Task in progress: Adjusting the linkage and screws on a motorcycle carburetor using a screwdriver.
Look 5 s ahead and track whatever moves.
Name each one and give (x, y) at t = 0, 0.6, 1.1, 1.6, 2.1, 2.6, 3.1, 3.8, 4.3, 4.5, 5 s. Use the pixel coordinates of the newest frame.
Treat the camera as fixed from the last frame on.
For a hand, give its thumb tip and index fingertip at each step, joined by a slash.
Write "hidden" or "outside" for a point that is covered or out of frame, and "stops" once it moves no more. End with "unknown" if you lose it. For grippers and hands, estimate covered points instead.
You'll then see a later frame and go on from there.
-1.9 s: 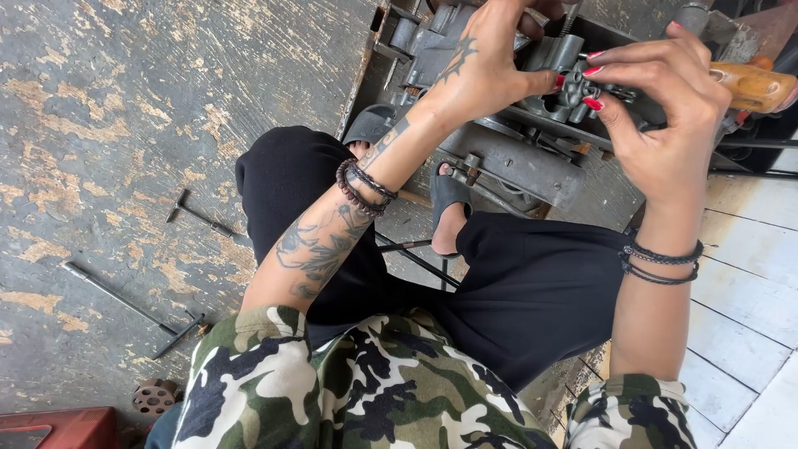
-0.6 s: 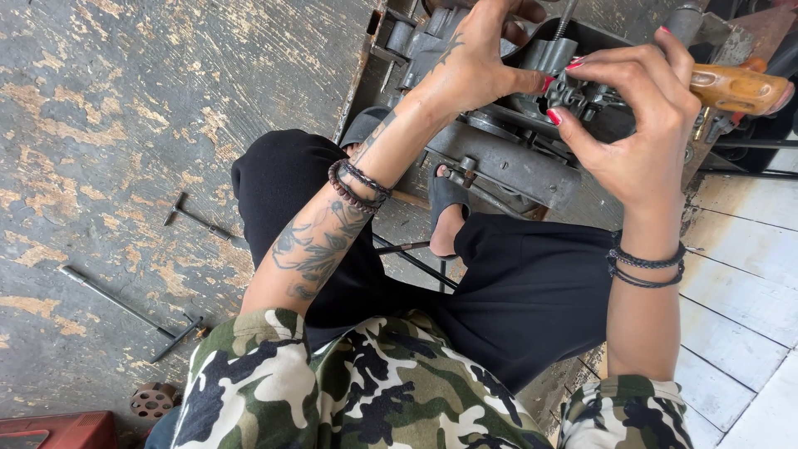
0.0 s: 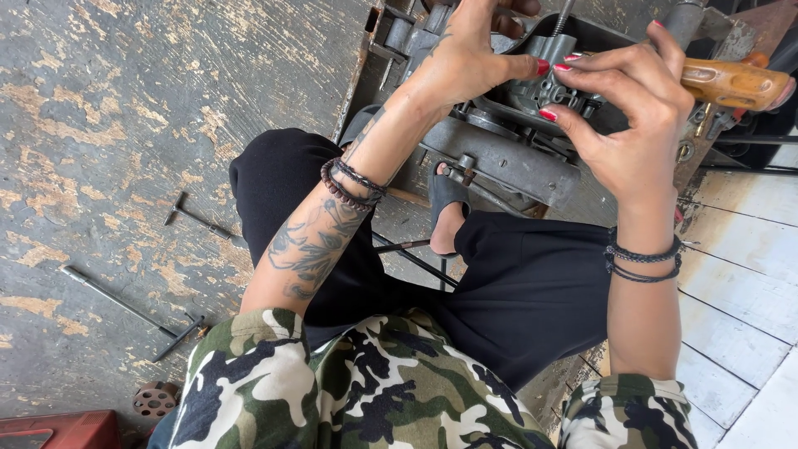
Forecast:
left hand: (542, 69)/(532, 4) (578, 115)/(576, 63) (559, 111)/(575, 66) (554, 112)/(565, 74) (555, 113)/(565, 76) (550, 110)/(560, 75) (552, 112)/(564, 75) (563, 128)/(573, 65) (557, 116)/(558, 75) stops
right hand: (536, 100)/(561, 79) (546, 104)/(565, 87) (561, 104)/(566, 84) (561, 92)/(562, 87) (554, 99)/(560, 87) (550, 101)/(562, 82) (543, 106)/(561, 80) (539, 105)/(551, 87) (571, 102)/(552, 85) (617, 96)/(601, 74) (603, 91)/(595, 77)

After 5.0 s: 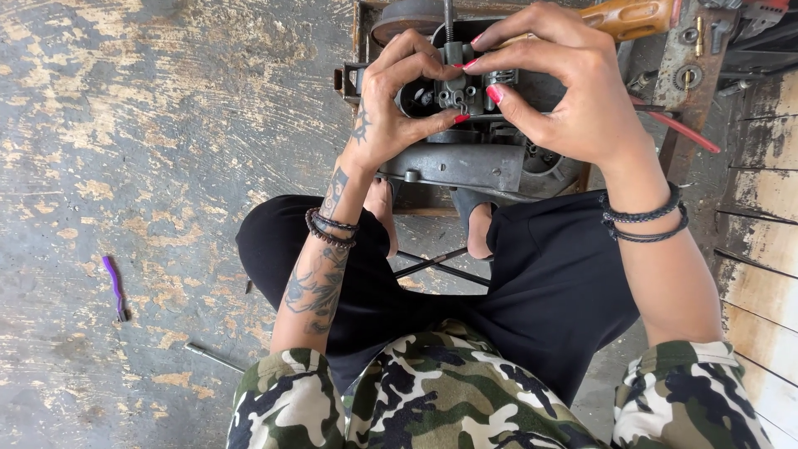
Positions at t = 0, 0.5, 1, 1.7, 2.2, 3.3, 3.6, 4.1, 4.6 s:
right hand: (489, 75)/(472, 68) (470, 98)/(476, 79) (466, 111)/(474, 83) (458, 110)/(478, 114) (459, 102)/(455, 117) (450, 92)/(458, 129) (458, 87)/(469, 127) (464, 93)/(480, 132) (463, 92)/(481, 130)

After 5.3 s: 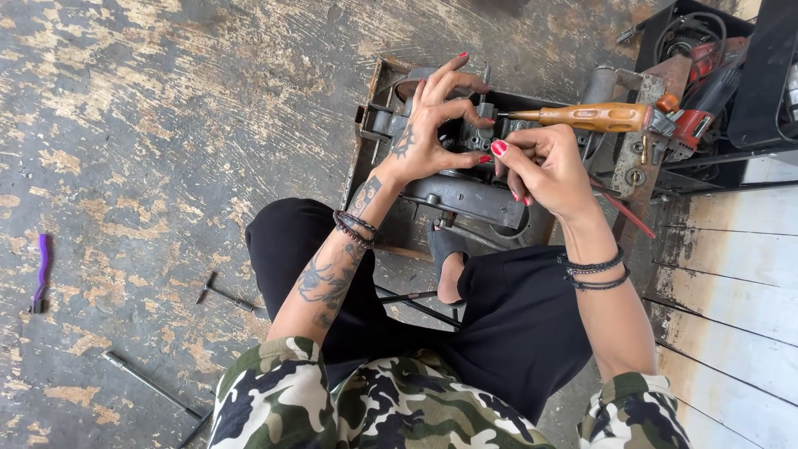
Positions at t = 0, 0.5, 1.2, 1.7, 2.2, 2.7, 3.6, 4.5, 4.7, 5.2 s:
left hand: (487, 157)/(483, 138) (491, 157)/(486, 133) (491, 157)/(487, 135) (493, 156)/(490, 131) (490, 153)/(484, 133) (492, 157)/(486, 134) (492, 161)/(492, 129) (493, 163)/(491, 130) (495, 162)/(490, 131) (497, 169)/(498, 126)
right hand: (489, 142)/(501, 179) (519, 141)/(518, 156) (499, 146)/(507, 162) (522, 141)/(520, 164) (495, 146)/(501, 166) (526, 132)/(525, 136) (495, 146)/(504, 137) (494, 147)/(505, 139) (489, 152)/(500, 129) (487, 147)/(490, 136)

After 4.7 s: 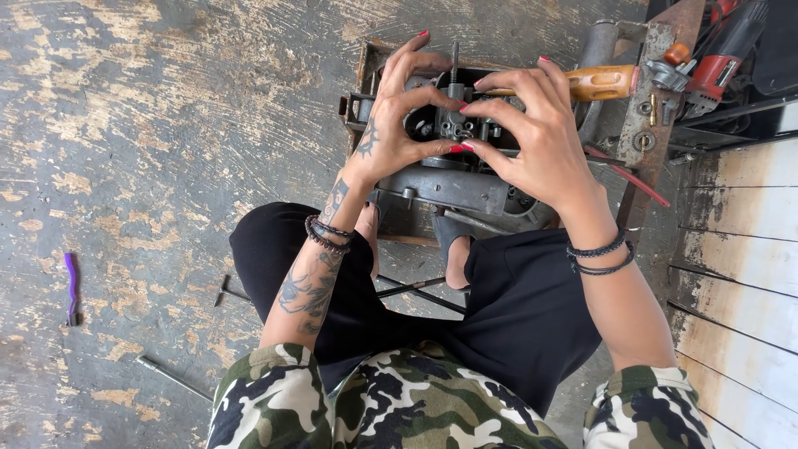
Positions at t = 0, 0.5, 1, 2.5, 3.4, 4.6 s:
left hand: (465, 148)/(459, 113) (464, 156)/(466, 108) (463, 151)/(471, 102) (468, 145)/(470, 108) (466, 145)/(472, 105) (468, 149)/(470, 98)

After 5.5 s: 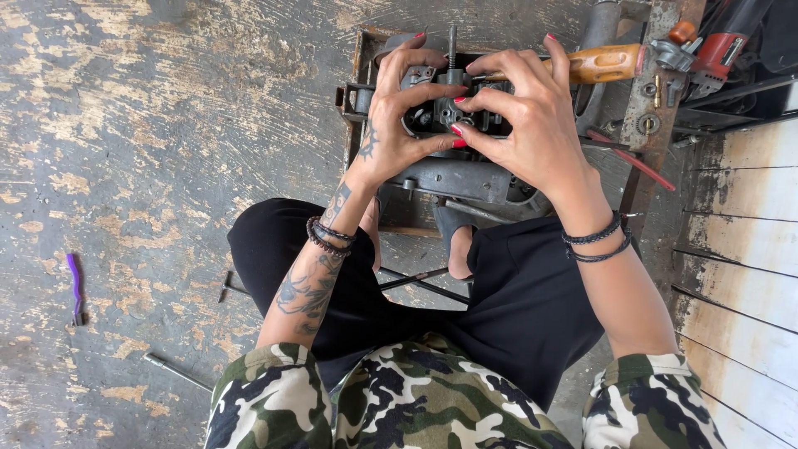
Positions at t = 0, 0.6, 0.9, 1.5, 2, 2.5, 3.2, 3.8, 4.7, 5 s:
left hand: (467, 137)/(465, 92) (465, 135)/(463, 100) (464, 136)/(462, 99) (465, 133)/(462, 102) (461, 137)/(459, 103) stops
right hand: (452, 119)/(467, 109) (491, 111)/(467, 105) (529, 117)/(514, 106) (460, 121)/(478, 118) (464, 118)/(475, 135) (470, 109)/(482, 127) (461, 115)/(477, 130) (495, 77)/(537, 95) (502, 59)/(532, 87) (496, 104)/(518, 109)

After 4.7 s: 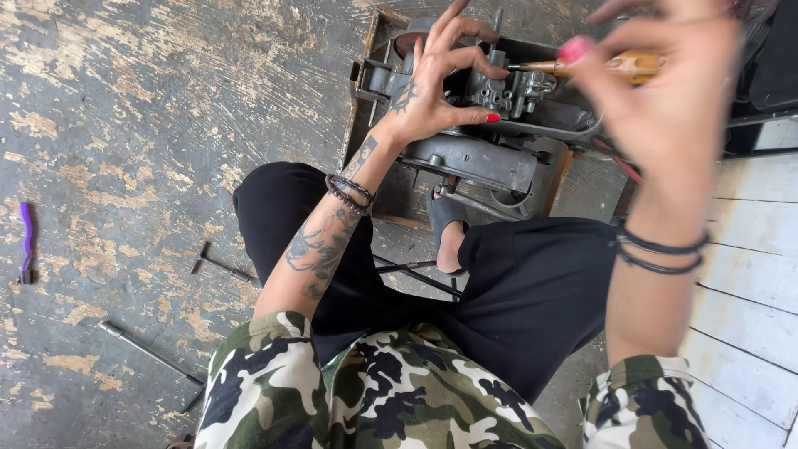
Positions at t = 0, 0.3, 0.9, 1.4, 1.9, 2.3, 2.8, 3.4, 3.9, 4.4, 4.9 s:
small metal screw: hidden hidden hidden (510, 169) (509, 158) (515, 160) hidden hidden (511, 92) hidden hidden
right hand: (566, 36)/(589, 70) (548, 83)/(570, 90) (532, 182)/(539, 171) (521, 172)/(538, 159) (504, 168)/(508, 149) (522, 168)/(515, 163) (606, 66)/(574, 71) (517, 87)/(521, 87) (514, 87)/(516, 85) (511, 91)/(505, 88) (502, 96)/(512, 90)

